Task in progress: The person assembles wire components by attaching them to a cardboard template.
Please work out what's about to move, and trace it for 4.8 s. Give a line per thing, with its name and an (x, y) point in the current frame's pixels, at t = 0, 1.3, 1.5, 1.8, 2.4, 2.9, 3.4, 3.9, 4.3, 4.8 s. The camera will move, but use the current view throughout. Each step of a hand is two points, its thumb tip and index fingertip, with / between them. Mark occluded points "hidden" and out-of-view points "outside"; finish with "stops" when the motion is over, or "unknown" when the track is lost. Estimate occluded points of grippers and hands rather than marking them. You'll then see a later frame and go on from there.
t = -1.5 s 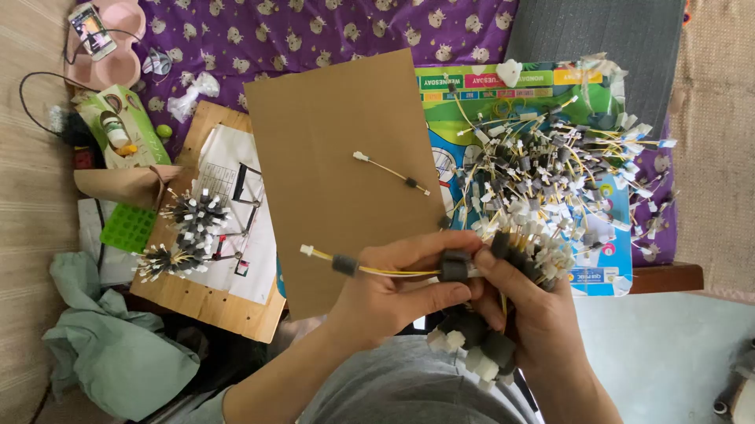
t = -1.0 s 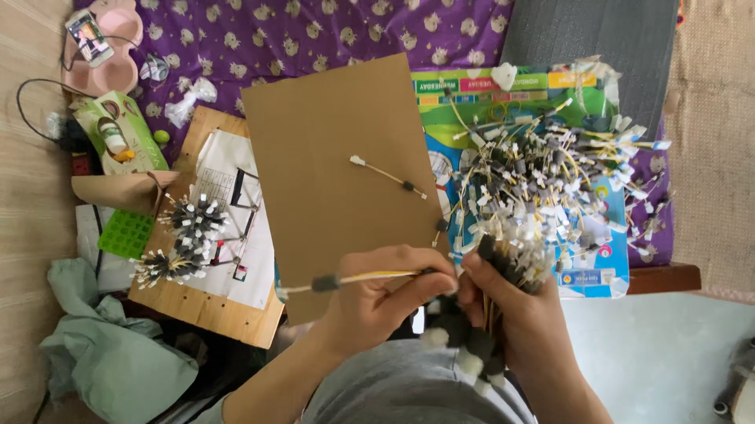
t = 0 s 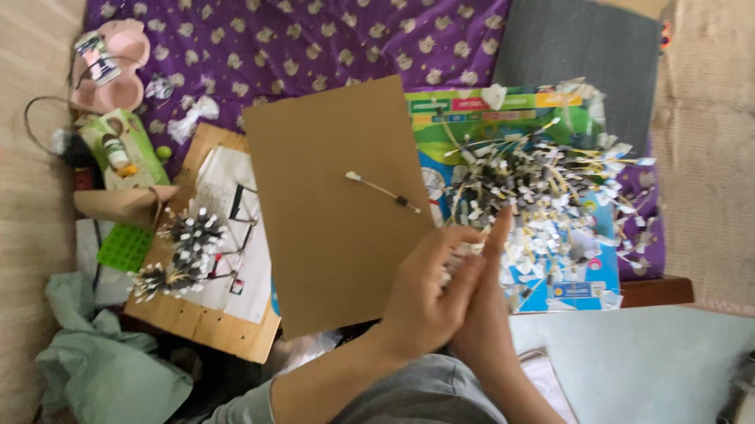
bundle of foam-wrapped wires: (470, 261) (551, 250) (561, 234) (553, 216) (551, 234) (548, 282) (571, 270) (553, 277) (532, 254) (637, 189)
left hand: (474, 259)/(480, 242) (471, 102)/(468, 104) (489, 122)/(482, 133) (553, 188)/(549, 195) (507, 235)/(508, 243) (506, 242)/(529, 226) (519, 255)/(531, 270) (533, 272)/(532, 278) (535, 302)/(518, 314) (488, 206)/(477, 209)
right hand: (453, 271)/(495, 215) (551, 232)/(524, 231) (562, 220)/(532, 222) (540, 214)/(523, 221) (551, 234)/(542, 249) (559, 303)/(546, 300) (575, 275)/(562, 285) (547, 279)/(525, 282) (531, 256)/(507, 240) (627, 196)/(650, 224)

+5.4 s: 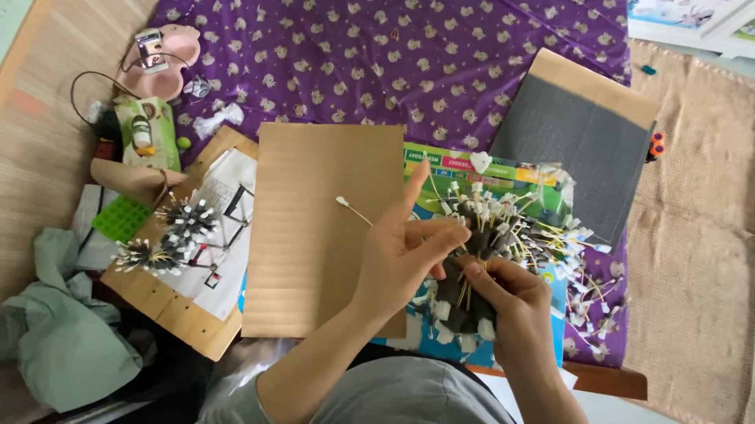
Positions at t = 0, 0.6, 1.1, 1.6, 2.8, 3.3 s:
bundle of foam-wrapped wires: (470, 271) (458, 275) (326, 307) (187, 260) hidden hidden
black foam sheet on brown backing: (576, 141) (576, 141) (576, 141) (576, 141) (576, 141) (585, 122)
left hand: (460, 232)/(424, 162) (437, 254)/(434, 240) (319, 301)/(330, 262) (190, 240)/(162, 226) (394, 224)/(391, 204) (340, 249)/(344, 227)
right hand: (468, 265)/(468, 279) (458, 271)/(452, 274) (331, 304)/(343, 316) (377, 246)/(380, 220) (608, 245)/(604, 250) (618, 210)/(611, 216)

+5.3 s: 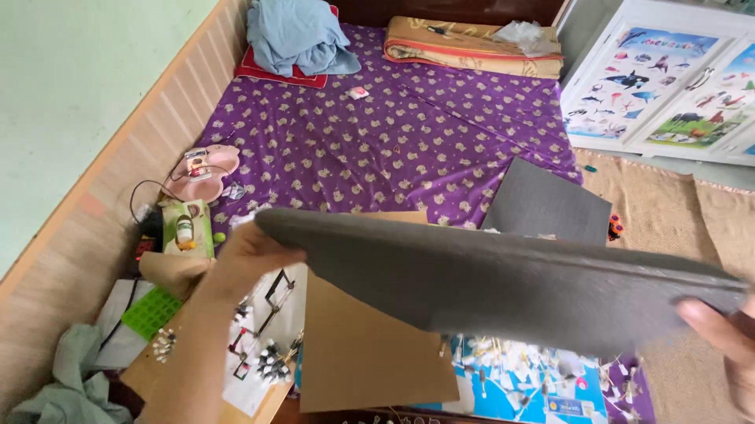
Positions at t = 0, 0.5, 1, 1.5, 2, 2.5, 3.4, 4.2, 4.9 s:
black foam sheet on brown backing: (495, 277) (444, 327) (365, 262) (376, 240) (379, 238) (382, 239) (380, 245) (379, 247) (380, 252)
left hand: (303, 264)/(301, 226) (329, 243)/(340, 214) (310, 262)/(309, 218) (319, 261)/(316, 243) (325, 313)/(322, 318) (340, 293)/(345, 273) (348, 263)/(349, 243) (316, 250)/(305, 241) (313, 243)/(308, 242)

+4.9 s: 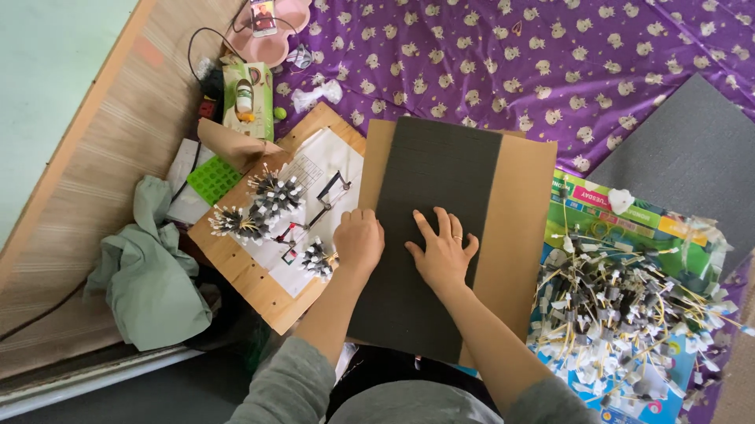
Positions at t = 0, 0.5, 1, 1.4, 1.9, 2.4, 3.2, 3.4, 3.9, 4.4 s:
small dark foam strip: hidden (427, 224) (484, 258) (485, 275) (496, 295) (564, 318) (576, 321) (576, 319) (584, 327) (575, 341)
yellow wire with white connectors: hidden hidden hidden (580, 219) (540, 230) (555, 272) (550, 301) (548, 286) (562, 287) (547, 295)
left hand: (376, 225)/(370, 224) (415, 213)/(413, 223) (491, 270)/(490, 222) (489, 261)/(493, 267) (503, 293)/(502, 302) (584, 328)/(565, 341) (592, 326)/(571, 346) (589, 323)/(565, 347) (595, 336)/(570, 357) (563, 359)/(571, 334)
right hand: (410, 246)/(416, 215) (414, 248)/(426, 217) (475, 281)/(490, 256) (594, 212)/(590, 219) (565, 259)/(560, 251) (568, 339)/(570, 318) (588, 336)/(581, 333) (587, 338)/(586, 337) (590, 347)/(596, 352) (610, 360)/(614, 365)

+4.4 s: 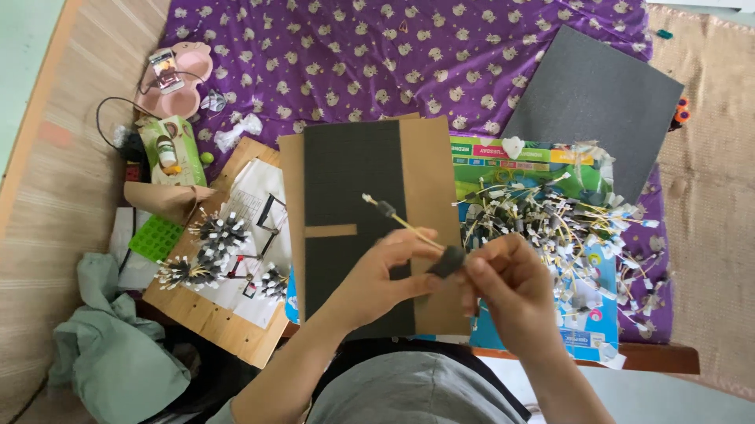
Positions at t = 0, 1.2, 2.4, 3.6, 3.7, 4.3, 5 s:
small dark foam strip: (446, 263) (478, 267) (459, 287) (513, 287) (501, 289) (427, 325) (424, 326)
yellow wire with white connectors: (415, 232) (437, 230) (407, 284) (536, 258) (517, 257) (426, 291) (424, 291)
yellow wire with white connectors: hidden hidden hidden (465, 222) (454, 236) (382, 291) (384, 292)
left hand: (439, 280)/(448, 260) (455, 298)/(463, 299) (461, 309)/(473, 270) (441, 229)/(442, 225) (419, 248)/(421, 247) (360, 246)/(358, 232) (328, 232)/(329, 230)
right hand: (471, 267)/(477, 270) (506, 263)/(510, 267) (486, 284)/(478, 284) (533, 214)/(511, 215) (502, 222)/(483, 236) (401, 277)/(399, 266) (403, 277)/(398, 266)

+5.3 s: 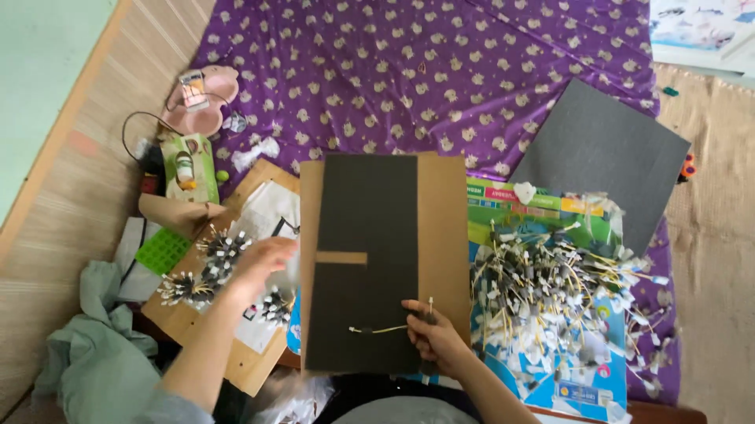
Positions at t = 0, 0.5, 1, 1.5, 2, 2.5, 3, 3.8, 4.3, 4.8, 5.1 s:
small dark foam strip: (427, 366) (425, 366) (425, 368) (423, 365) (453, 377) (468, 384) (469, 384) (479, 417) (511, 416) (488, 397) (498, 394)
yellow wire with white connectors: (429, 330) (427, 330) (426, 332) (426, 329) (481, 337) (500, 357) (504, 361) (510, 375) (532, 369) (536, 361) (539, 368)
yellow wire with white connectors: (387, 329) (386, 329) (385, 331) (385, 330) (425, 295) (435, 291) (437, 293) (413, 326) (446, 339) (450, 304) (435, 307)
small dark foam strip: hidden hidden (340, 266) (296, 235) (390, 336) (426, 365) (427, 369) (450, 338) (474, 328) (488, 327) (479, 321)
left hand: (294, 249)/(298, 245) (356, 272)/(354, 267) (346, 270)/(350, 252) (288, 234)/(290, 223) (415, 314)/(417, 298) (463, 333)/(457, 330) (468, 339)/(460, 335) (437, 325)/(448, 315) (469, 347)/(495, 299) (463, 347)/(487, 341) (474, 361)/(489, 345)
right hand: (410, 315)/(402, 304) (409, 317)/(402, 303) (408, 319)/(401, 306) (410, 318)/(404, 305) (454, 325)/(443, 288) (468, 333)/(478, 334) (470, 336)/(482, 339) (483, 349)/(485, 356) (488, 345)/(506, 360) (517, 326)/(523, 338) (499, 349)/(506, 350)

